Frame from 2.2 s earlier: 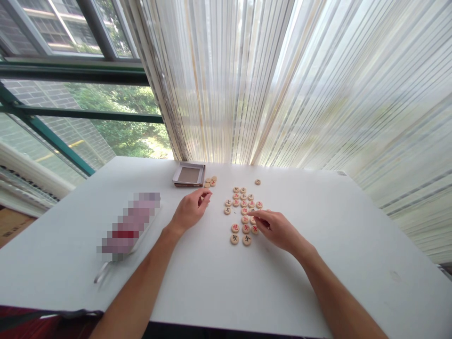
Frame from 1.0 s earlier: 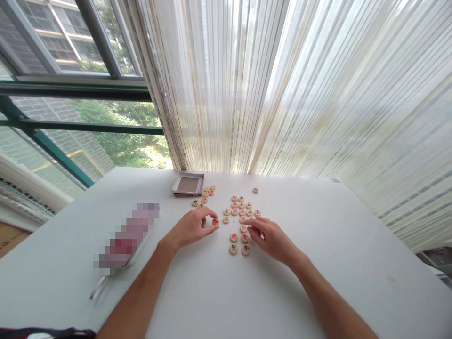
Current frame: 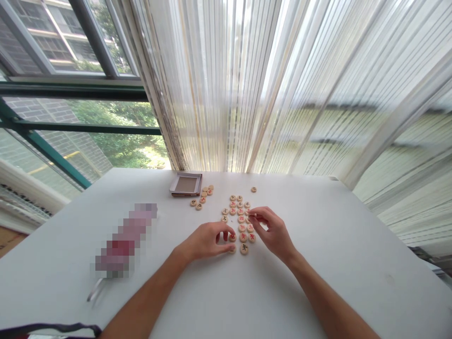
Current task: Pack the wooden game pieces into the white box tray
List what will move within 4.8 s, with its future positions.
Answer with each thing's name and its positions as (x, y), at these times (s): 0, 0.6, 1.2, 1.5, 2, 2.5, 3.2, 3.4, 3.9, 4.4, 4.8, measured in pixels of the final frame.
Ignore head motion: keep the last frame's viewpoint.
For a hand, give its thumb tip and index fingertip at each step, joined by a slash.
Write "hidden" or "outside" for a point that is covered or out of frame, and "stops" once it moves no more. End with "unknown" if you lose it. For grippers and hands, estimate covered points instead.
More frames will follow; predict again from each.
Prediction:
round wooden piece with red character: (249, 217) (248, 217) (249, 218) (249, 218) (238, 224) (238, 225) (238, 225) (238, 225) (239, 230) (239, 229) (239, 226)
left hand: (233, 248)/(234, 239) (234, 249)/(236, 240) (235, 249)/(236, 241) (234, 240)/(235, 237) (235, 231)/(237, 222) (236, 232)/(238, 222) (237, 231)/(238, 223) (237, 231)/(237, 223) (237, 237)/(241, 229) (237, 236)/(240, 226) (237, 232)/(238, 224)
right hand: (253, 218)/(248, 215) (251, 220)/(246, 216) (250, 220)/(245, 216) (250, 220)/(245, 216) (243, 231)/(237, 220) (241, 232)/(239, 223) (241, 231)/(238, 223) (242, 230)/(238, 223) (240, 231)/(240, 231) (243, 226)/(241, 228) (241, 232)/(239, 226)

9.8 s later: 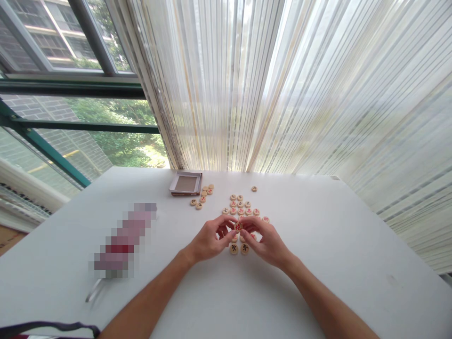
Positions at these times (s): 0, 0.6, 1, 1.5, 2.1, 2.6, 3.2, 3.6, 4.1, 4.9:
round wooden piece with red character: (238, 227) (240, 231) (240, 233) (236, 229) (223, 233) (223, 236) stops
left hand: (238, 233)/(239, 223) (238, 240)/(240, 229) (241, 241)/(241, 233) (236, 238)/(238, 228) (223, 238)/(226, 234) (225, 240)/(227, 234) (225, 241)/(227, 235) (221, 224)/(223, 221) (220, 223)/(226, 219) (216, 215)/(222, 209)
right hand: (242, 232)/(239, 225) (240, 235)/(240, 232) (241, 230)/(240, 233) (240, 233)/(238, 228) (260, 213)/(257, 212) (277, 198)/(276, 199) (277, 198)/(276, 200) (277, 198)/(275, 200) (278, 198)/(276, 200) (280, 200)/(280, 202)

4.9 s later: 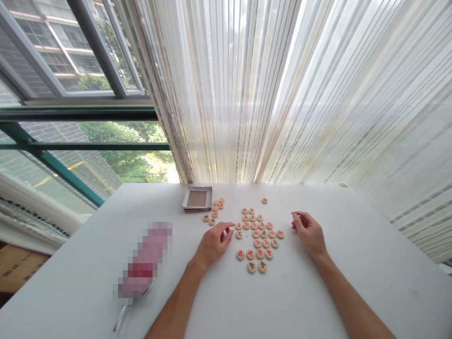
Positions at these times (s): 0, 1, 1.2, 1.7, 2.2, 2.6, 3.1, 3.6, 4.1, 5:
round wooden piece with black character: (215, 208) (215, 208) (215, 208) (215, 208) (215, 208) (216, 204) (251, 224) (251, 248) stops
left hand: (231, 231)/(236, 225) (224, 205)/(225, 199) (218, 203)/(216, 201) (217, 207)/(215, 206) (213, 205)/(211, 204) (218, 206)/(214, 206) (253, 231)/(254, 224) (250, 256)/(248, 245) (251, 254)/(254, 243) (252, 252)/(252, 242)
right hand: (293, 214)/(292, 214) (291, 216)/(290, 217) (292, 216)/(290, 217) (292, 215)/(291, 216) (292, 214)/(290, 215) (292, 214)/(290, 215) (276, 229)/(272, 228) (260, 256)/(255, 247) (258, 254)/(253, 249) (258, 251)/(254, 243)

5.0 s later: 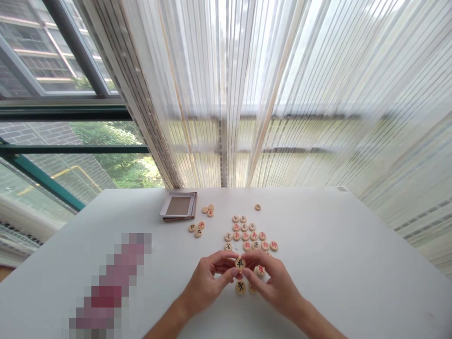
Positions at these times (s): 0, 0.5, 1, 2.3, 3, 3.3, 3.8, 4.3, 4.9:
round wooden piece with black character: (240, 263) (245, 270) (242, 266) (237, 263) (227, 250) (229, 250) (244, 272) (226, 261) (235, 271)
left hand: (239, 271)/(240, 257) (240, 278)/(246, 268) (237, 274)/(241, 262) (239, 270)/(241, 257) (225, 246)/(228, 242) (229, 255)/(231, 242) (242, 284)/(249, 272) (226, 267)/(230, 254) (235, 276)/(243, 260)
right hand: (246, 270)/(242, 260) (242, 272)/(246, 268) (248, 263)/(244, 262) (245, 270)/(242, 265) (256, 256)/(251, 250) (255, 257)/(250, 251) (242, 274)/(247, 273) (244, 282)/(240, 281) (242, 278)/(237, 275)

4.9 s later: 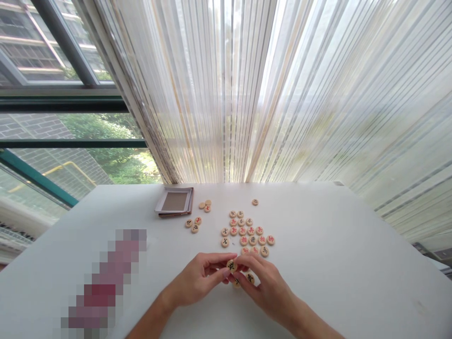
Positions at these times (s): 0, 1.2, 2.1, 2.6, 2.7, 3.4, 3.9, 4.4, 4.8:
round wooden piece with black character: (232, 266) (234, 263) (241, 258) (249, 240) (240, 224) (222, 218) (223, 219) stops
left hand: (232, 271)/(240, 255) (232, 269)/(239, 251) (237, 265)/(244, 254) (250, 247)/(251, 237) (240, 230)/(240, 221) (222, 221)/(225, 216) (224, 223)/(227, 218) (223, 223)/(229, 217) (201, 203)/(203, 196)
right hand: (239, 272)/(234, 270) (241, 272)/(232, 263) (242, 260)/(243, 256) (259, 241)/(256, 230) (263, 238)/(260, 225) (276, 228)/(272, 225) stops

